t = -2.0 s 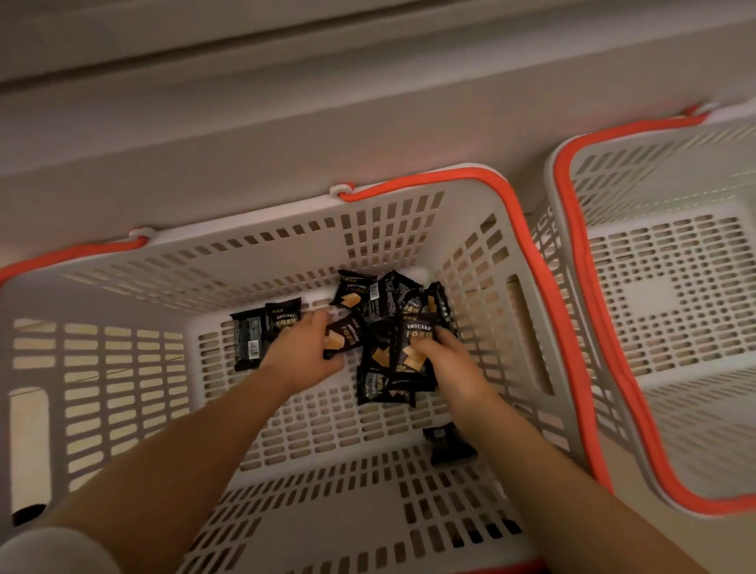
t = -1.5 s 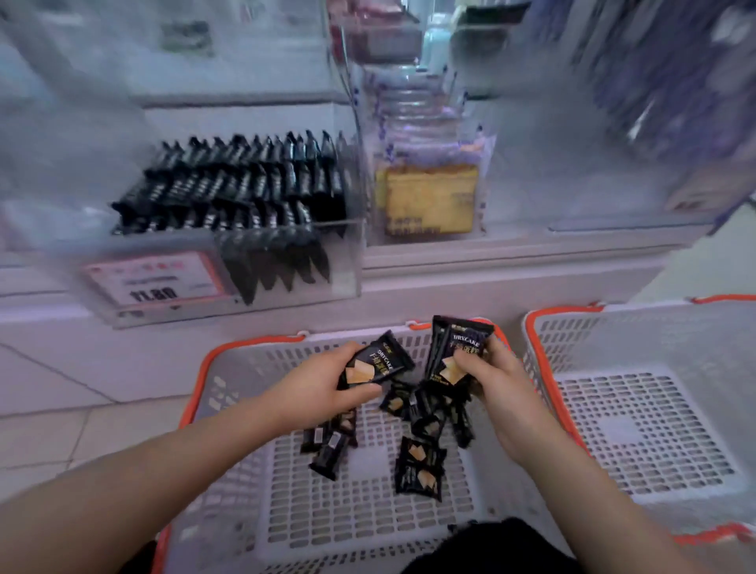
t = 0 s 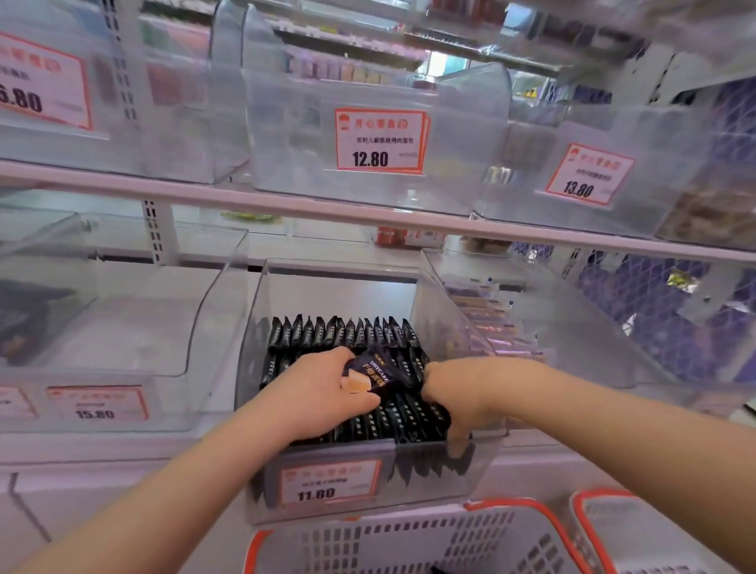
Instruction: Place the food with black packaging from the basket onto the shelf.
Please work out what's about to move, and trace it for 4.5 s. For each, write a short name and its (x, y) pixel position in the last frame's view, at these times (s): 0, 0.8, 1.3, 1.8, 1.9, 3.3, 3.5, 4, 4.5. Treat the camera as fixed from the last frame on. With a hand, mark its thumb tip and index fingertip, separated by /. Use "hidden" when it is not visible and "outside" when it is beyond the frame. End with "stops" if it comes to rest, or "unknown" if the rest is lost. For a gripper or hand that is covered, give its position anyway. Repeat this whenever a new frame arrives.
black snack packet: (376, 372) (311, 323) (263, 300) (272, 314) (271, 314) hidden hidden hidden hidden
left hand: (381, 392)/(361, 379) (267, 322)/(265, 274) (264, 350)/(272, 311) (264, 348)/(265, 313) (264, 348)/(263, 317) outside outside outside outside
right hand: (446, 450)/(444, 408) (309, 326)/(306, 342) (269, 316)/(283, 324) (278, 314)/(285, 309) (276, 316)/(287, 308) outside outside outside outside

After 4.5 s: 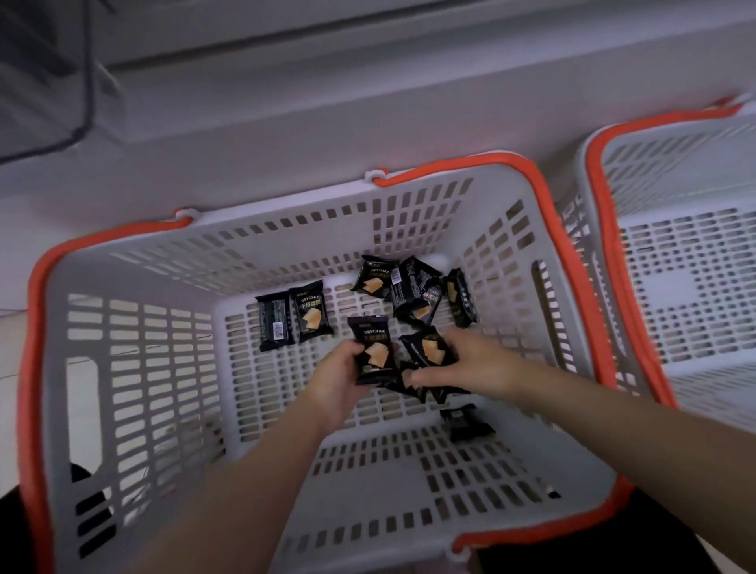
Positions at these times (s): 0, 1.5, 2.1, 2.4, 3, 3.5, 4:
black snack packet: (373, 349) (397, 365) outside hidden hidden outside outside
black snack packet: (428, 349) (458, 320) hidden hidden hidden hidden hidden
black snack packet: (410, 383) (452, 345) hidden hidden hidden hidden hidden
left hand: (363, 346)/(383, 342) (381, 366)/(405, 329) unknown
right hand: (405, 375)/(408, 357) (442, 313)/(441, 288) unknown

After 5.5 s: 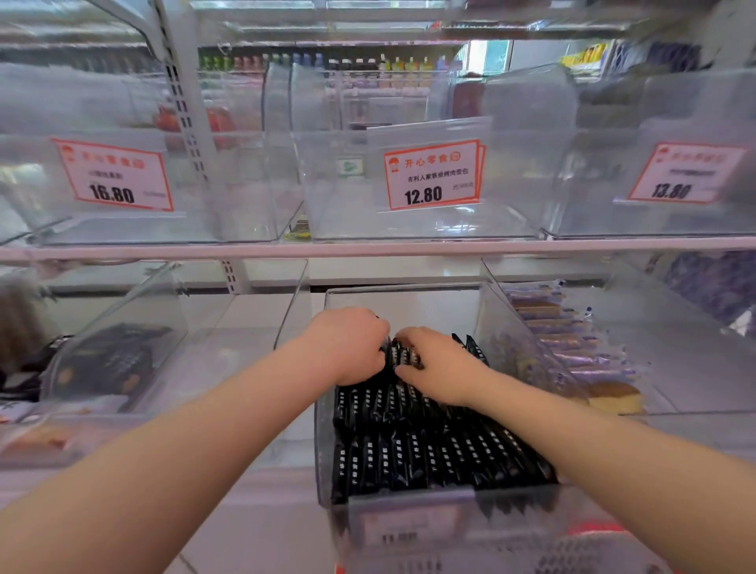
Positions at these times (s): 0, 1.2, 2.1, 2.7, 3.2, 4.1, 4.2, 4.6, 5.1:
left hand: (382, 343)/(377, 333) outside outside outside outside outside outside outside outside
right hand: (393, 364)/(391, 335) outside outside outside outside outside outside outside outside/(651, 548)

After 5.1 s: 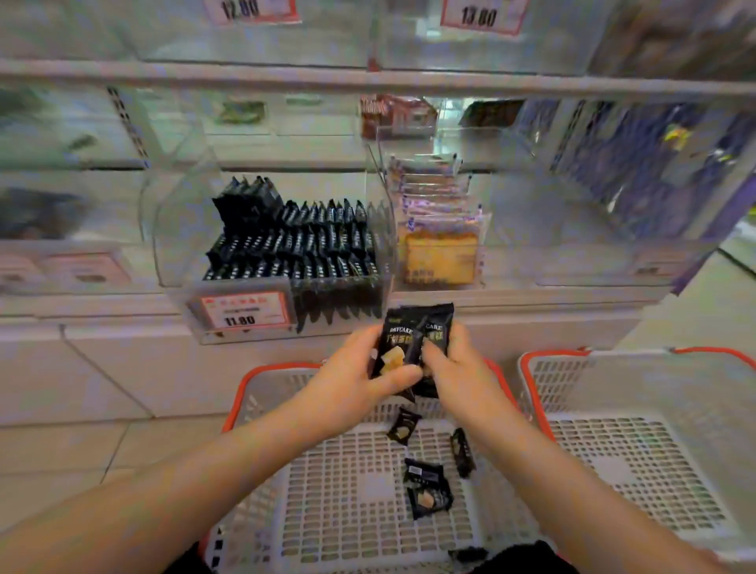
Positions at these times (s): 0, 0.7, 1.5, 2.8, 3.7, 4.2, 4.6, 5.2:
black snack packet: (404, 425) (404, 425) (404, 425) (404, 425) (402, 424) (408, 430) (404, 448) (376, 469)
black snack packet: (432, 335) (307, 202) (290, 190) hidden hidden hidden hidden hidden
black snack packet: (423, 472) (423, 472) (423, 472) (423, 472) (418, 477) (436, 455) (412, 470) (378, 490)
left hand: (420, 366)/(417, 334) (280, 215)/(285, 191) (281, 207)/(273, 181) (383, 389)/(378, 383) (402, 424)/(389, 415) (412, 431)/(405, 428) (403, 461)/(402, 456) (376, 483)/(369, 463)
right hand: (417, 334)/(420, 317) (297, 214)/(302, 206) (282, 217)/(296, 187) (444, 376)/(438, 377) (425, 488)/(425, 463) (435, 453)/(429, 452) (408, 462)/(407, 462) (435, 506)/(428, 489)

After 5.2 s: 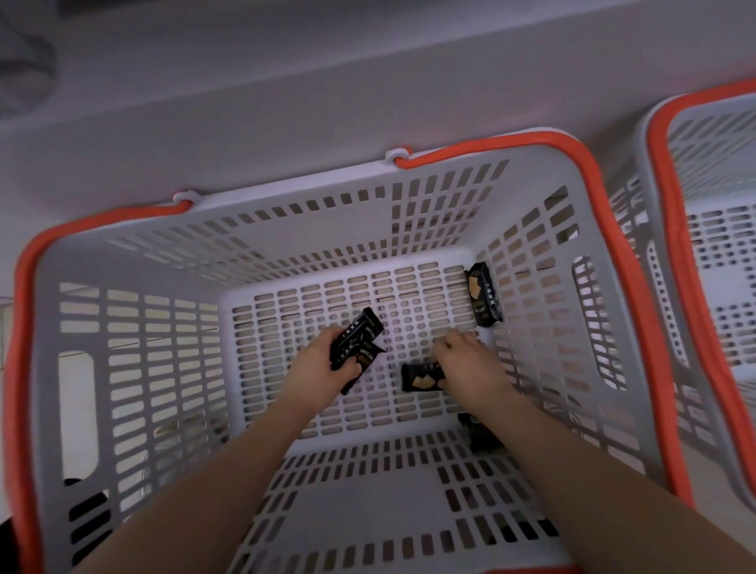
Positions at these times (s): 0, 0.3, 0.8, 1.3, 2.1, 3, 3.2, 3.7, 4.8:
black snack packet: (356, 335) (374, 343) (375, 354) (338, 318) hidden hidden hidden hidden hidden
black snack packet: (423, 376) (394, 382) (390, 382) (363, 361) hidden hidden hidden hidden hidden
black snack packet: (361, 360) (376, 362) (382, 367) (353, 333) hidden hidden hidden hidden hidden
black snack packet: (480, 433) (480, 433) (490, 437) (450, 371) hidden hidden hidden hidden hidden
left hand: (356, 356)/(345, 327) (376, 355)/(373, 348) (387, 378)/(372, 343) (359, 351)/(338, 304) unknown
right hand: (443, 370)/(432, 346) (395, 383)/(394, 364) (453, 416)/(478, 406) (462, 365)/(427, 359) unknown

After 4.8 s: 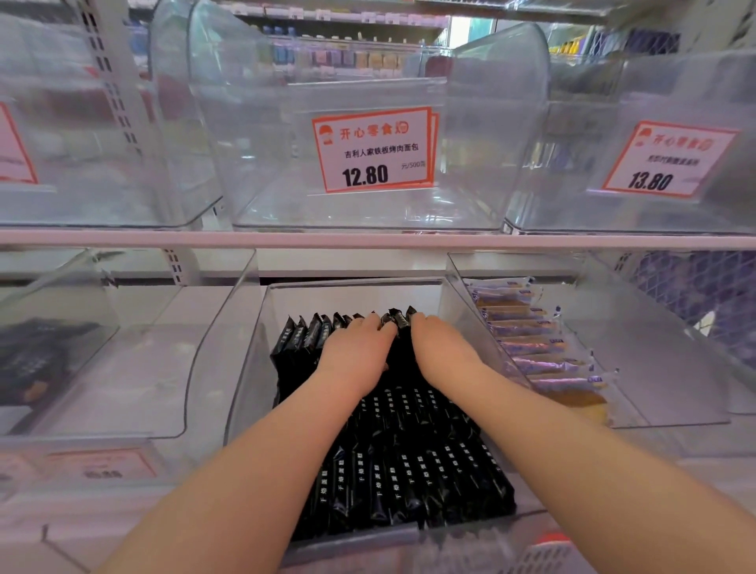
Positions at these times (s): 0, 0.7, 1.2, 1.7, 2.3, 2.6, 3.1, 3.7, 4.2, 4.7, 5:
black snack packet: outside outside outside outside outside outside (536, 381) (425, 332) (416, 322) hidden hidden
left hand: (385, 357)/(386, 323) outside/(617, 572) outside outside outside outside (430, 359)/(427, 340) (418, 339)/(409, 334) (407, 349)/(398, 323) (349, 358)/(333, 327) (347, 345)/(329, 323)
right hand: (428, 347)/(417, 327) (627, 547)/(611, 542) outside outside outside outside (528, 374)/(530, 383) (458, 315)/(444, 296) (433, 347)/(424, 327) (406, 358)/(395, 323) (375, 364)/(369, 322)

